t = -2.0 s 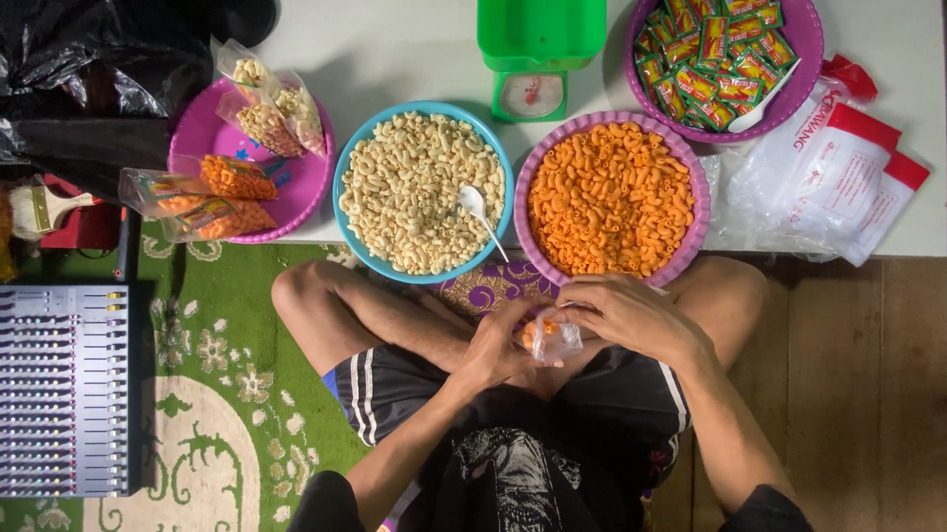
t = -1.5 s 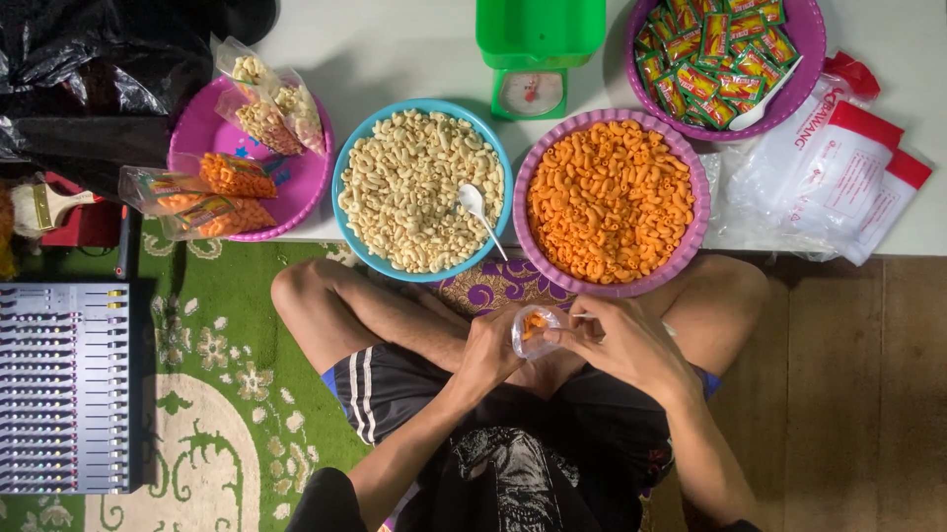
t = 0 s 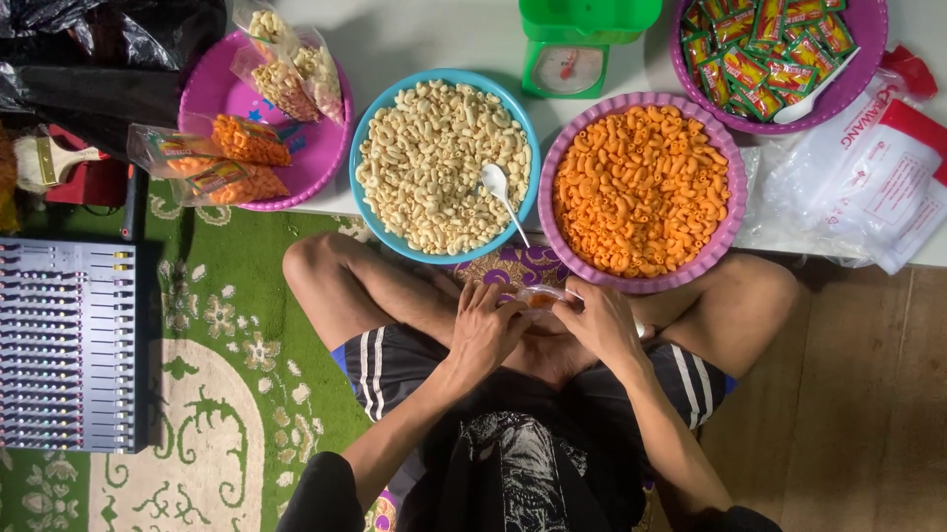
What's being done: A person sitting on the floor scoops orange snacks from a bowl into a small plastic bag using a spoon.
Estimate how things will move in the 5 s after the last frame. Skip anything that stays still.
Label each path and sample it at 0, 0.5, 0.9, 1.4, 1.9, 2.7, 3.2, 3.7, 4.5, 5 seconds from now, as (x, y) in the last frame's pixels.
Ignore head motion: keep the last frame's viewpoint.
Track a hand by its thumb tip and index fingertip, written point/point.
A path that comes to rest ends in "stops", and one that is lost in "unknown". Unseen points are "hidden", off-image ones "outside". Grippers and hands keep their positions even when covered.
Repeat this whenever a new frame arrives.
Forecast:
small clear plastic bag of orange snacks: (540, 300) (541, 302) (534, 301) (532, 298) (528, 297) (527, 317) (526, 300) (537, 276) (589, 229) (586, 234)
white plastic spoon: hidden (637, 327) (617, 316) (619, 319) (620, 316) (645, 307) (718, 262) (729, 233) (701, 237) (681, 241)
left hand: (529, 321)/(522, 313) (529, 307)/(524, 305) (522, 301)/(526, 296) (524, 306)/(529, 293) (534, 325)/(522, 279) (552, 332)/(545, 305) (554, 314)/(538, 279) (572, 288)/(555, 255) (618, 240)/(600, 201) (618, 248)/(597, 206)
right hand: (550, 306)/(573, 311) (552, 308)/(570, 307) (555, 305)/(546, 300) (546, 312)/(544, 290) (550, 311)/(543, 298) (606, 302)/(598, 284) (789, 256)/(732, 243) (746, 247)/(739, 238) (706, 252)/(701, 239) (684, 252)/(680, 237)

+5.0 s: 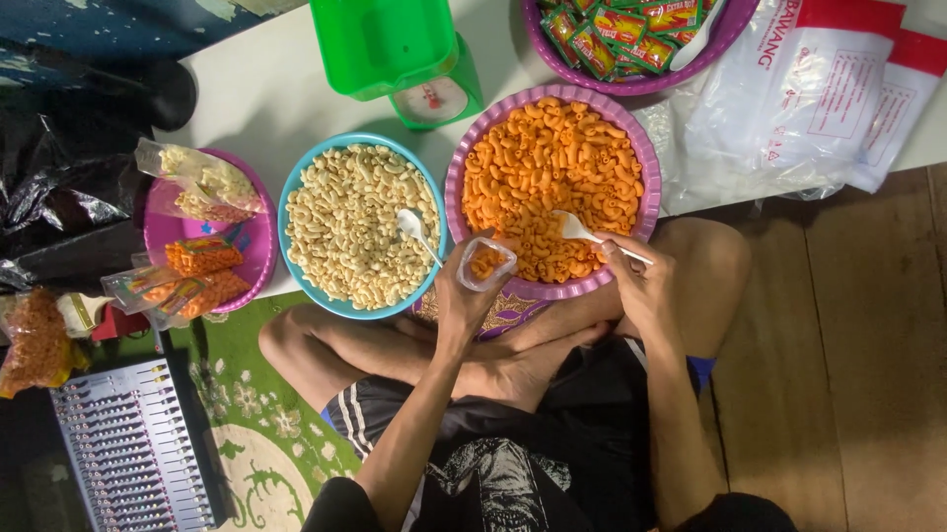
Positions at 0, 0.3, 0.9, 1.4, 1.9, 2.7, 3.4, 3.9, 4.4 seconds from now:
small clear plastic bag of orange snacks: (485, 263) (479, 271) (462, 276) (467, 269) (485, 293) (466, 336) (453, 331) (447, 294) (471, 263)
white plastic spoon: (595, 236) (595, 240) (607, 233) (593, 234) (572, 283) (466, 364) (562, 278) (597, 229) (599, 228)
left hand: (521, 268)/(490, 231) (511, 276)/(483, 242) (492, 283)/(463, 251) (493, 272)/(469, 243) (511, 305)/(489, 268) (495, 357)/(477, 311) (483, 350)/(459, 307) (481, 302)/(448, 269) (501, 261)/(467, 232)
right hand: (602, 246)/(592, 233) (613, 253)/(606, 239) (621, 249)/(612, 234) (612, 243)/(603, 228) (593, 296)/(588, 282) (488, 378)/(463, 369) (581, 297)/(572, 284) (606, 242)/(599, 229) (604, 239)/(596, 225)

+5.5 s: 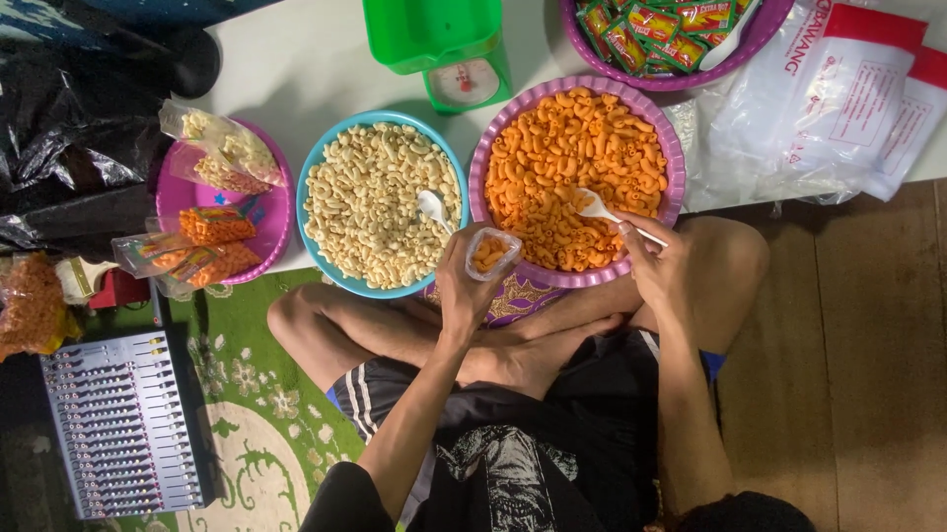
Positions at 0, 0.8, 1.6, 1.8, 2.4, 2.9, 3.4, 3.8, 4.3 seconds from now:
small clear plastic bag of orange snacks: (491, 253) (500, 272) (488, 293) (484, 295) (471, 276) (489, 247) (495, 241) (505, 248) (511, 268)
white plastic spoon: (613, 217) (592, 262) (500, 310) (496, 309) (656, 228) (640, 209) (620, 205) (617, 205) (617, 224)
left hand: (523, 259)/(491, 225) (523, 278)/(501, 245) (511, 302)/(490, 274) (506, 307)/(487, 274) (497, 290)/(478, 254) (518, 260)/(500, 235) (524, 251)/(505, 230) (532, 261)/(510, 233) (537, 285)/(513, 242)
right hand: (624, 229)/(614, 213) (614, 276)/(610, 260) (529, 332)/(494, 324) (526, 329)/(497, 321) (686, 249)/(692, 243) (665, 226)/(658, 215) (648, 217)/(640, 208) (646, 218)/(640, 209) (657, 239)/(651, 228)

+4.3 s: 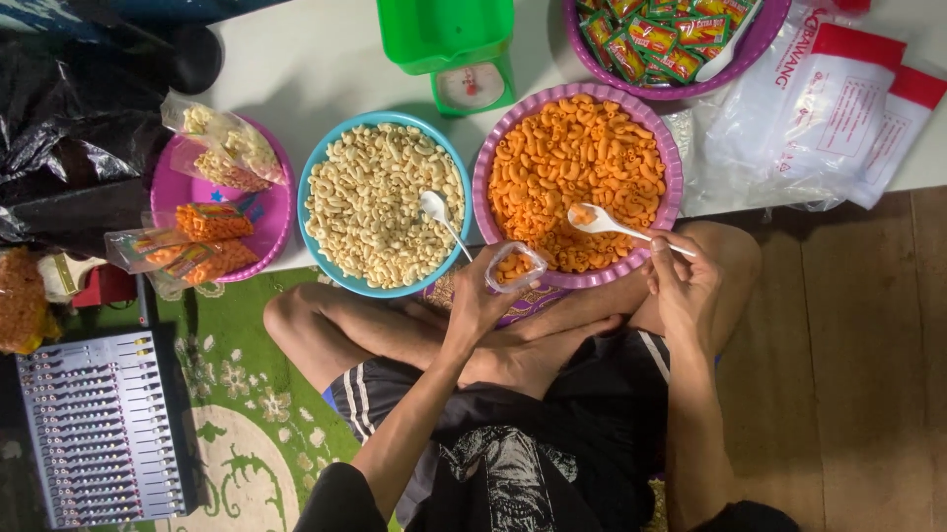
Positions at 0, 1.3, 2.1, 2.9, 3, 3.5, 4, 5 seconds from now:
small clear plastic bag of orange snacks: (515, 267) (492, 297) (500, 294) (484, 238) (491, 234) (502, 234) (502, 243) (490, 286)
white plastic spoon: (617, 228) (514, 309) (534, 301) (638, 214) (630, 213) (616, 202) (621, 213) (509, 293)
left hand: (540, 284)/(517, 242) (522, 319)/(501, 273) (532, 315)/(510, 269) (512, 245)/(488, 217) (520, 244)/(496, 216) (531, 245)/(505, 214) (530, 255)/(506, 223) (509, 302)/(493, 265)
right hand: (656, 242)/(650, 231) (548, 326)/(535, 319) (568, 312)/(558, 307) (660, 231)/(651, 224) (655, 228)/(646, 222) (641, 216)/(633, 209) (654, 226)/(644, 218) (543, 321)/(519, 315)

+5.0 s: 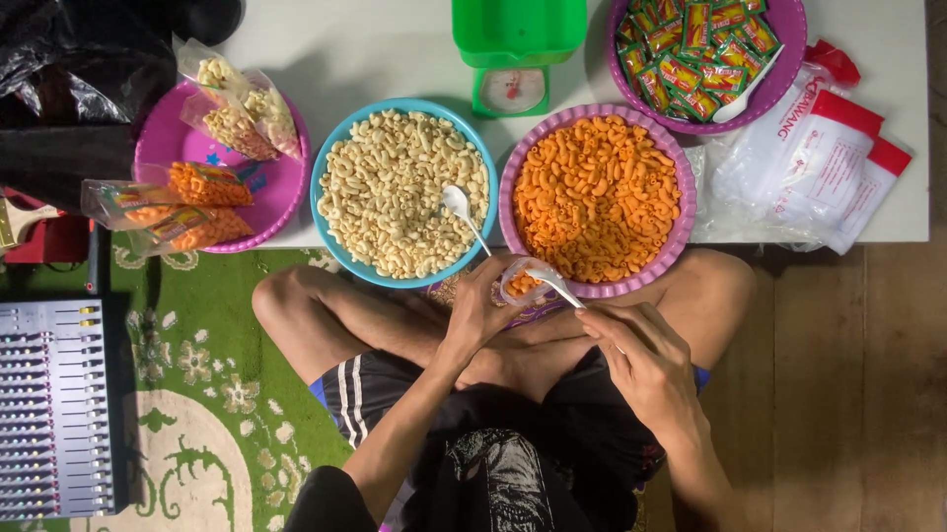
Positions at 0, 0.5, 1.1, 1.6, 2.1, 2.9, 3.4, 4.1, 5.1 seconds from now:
small clear plastic bag of orange snacks: (524, 282) (512, 288) (508, 268) (529, 258) (541, 253) (544, 252) (545, 258) (524, 293) (511, 305)
white plastic spoon: (562, 288) (551, 299) (656, 256) (640, 246) (655, 236) (632, 225) (643, 241) (569, 293) (554, 307)
left hand: (542, 300)/(527, 263) (528, 297)/(517, 263) (528, 282)/(510, 244) (549, 272)/(529, 237) (563, 266)/(542, 232) (564, 268)/(544, 234) (566, 275)/(546, 237) (552, 309)/(537, 264) (536, 327)/(522, 282)
right hand: (594, 318)/(572, 309) (586, 329)/(575, 311) (687, 266)/(682, 265) (671, 258)/(663, 252) (667, 252)/(663, 248) (653, 238)/(643, 231) (678, 256)/(666, 250) (600, 309)/(587, 301) (589, 319)/(576, 312)

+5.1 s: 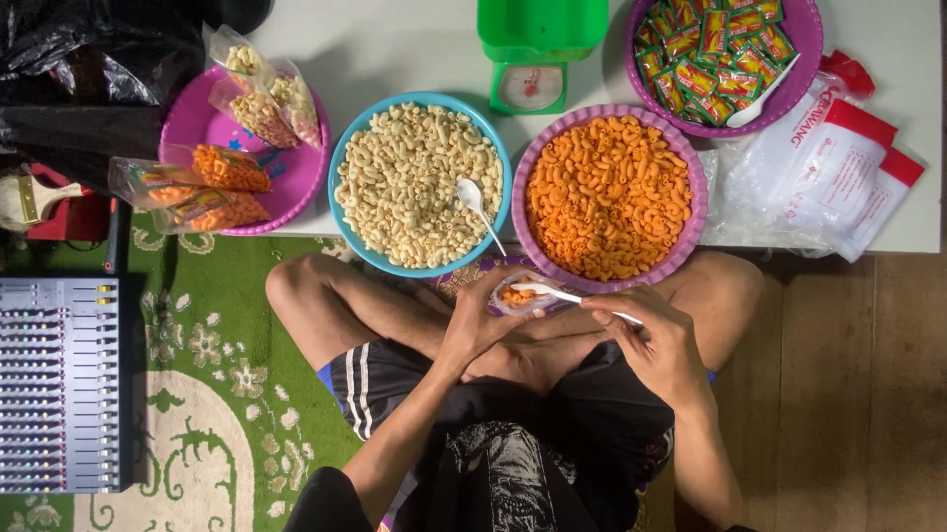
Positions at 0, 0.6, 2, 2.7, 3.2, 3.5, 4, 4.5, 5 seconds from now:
small clear plastic bag of orange snacks: (521, 294) (534, 272) (562, 242) (541, 267) (523, 280) stops
white plastic spoon: (564, 296) (677, 244) (649, 233) (615, 266) (566, 277) (564, 280) (570, 280) (556, 289) (568, 285)
left hand: (545, 317)/(532, 272) (555, 292)/(543, 251) (581, 260)/(566, 221) (559, 286)/(550, 246) (545, 300)/(535, 260) stops
right hand: (598, 308)/(585, 301) (703, 263)/(696, 255) (677, 249)/(669, 241) (657, 281)/(649, 272) (591, 290)/(582, 283) (594, 299)/(581, 291) (608, 306)/(592, 298) (589, 310)/(575, 306) (606, 304)/(593, 298)

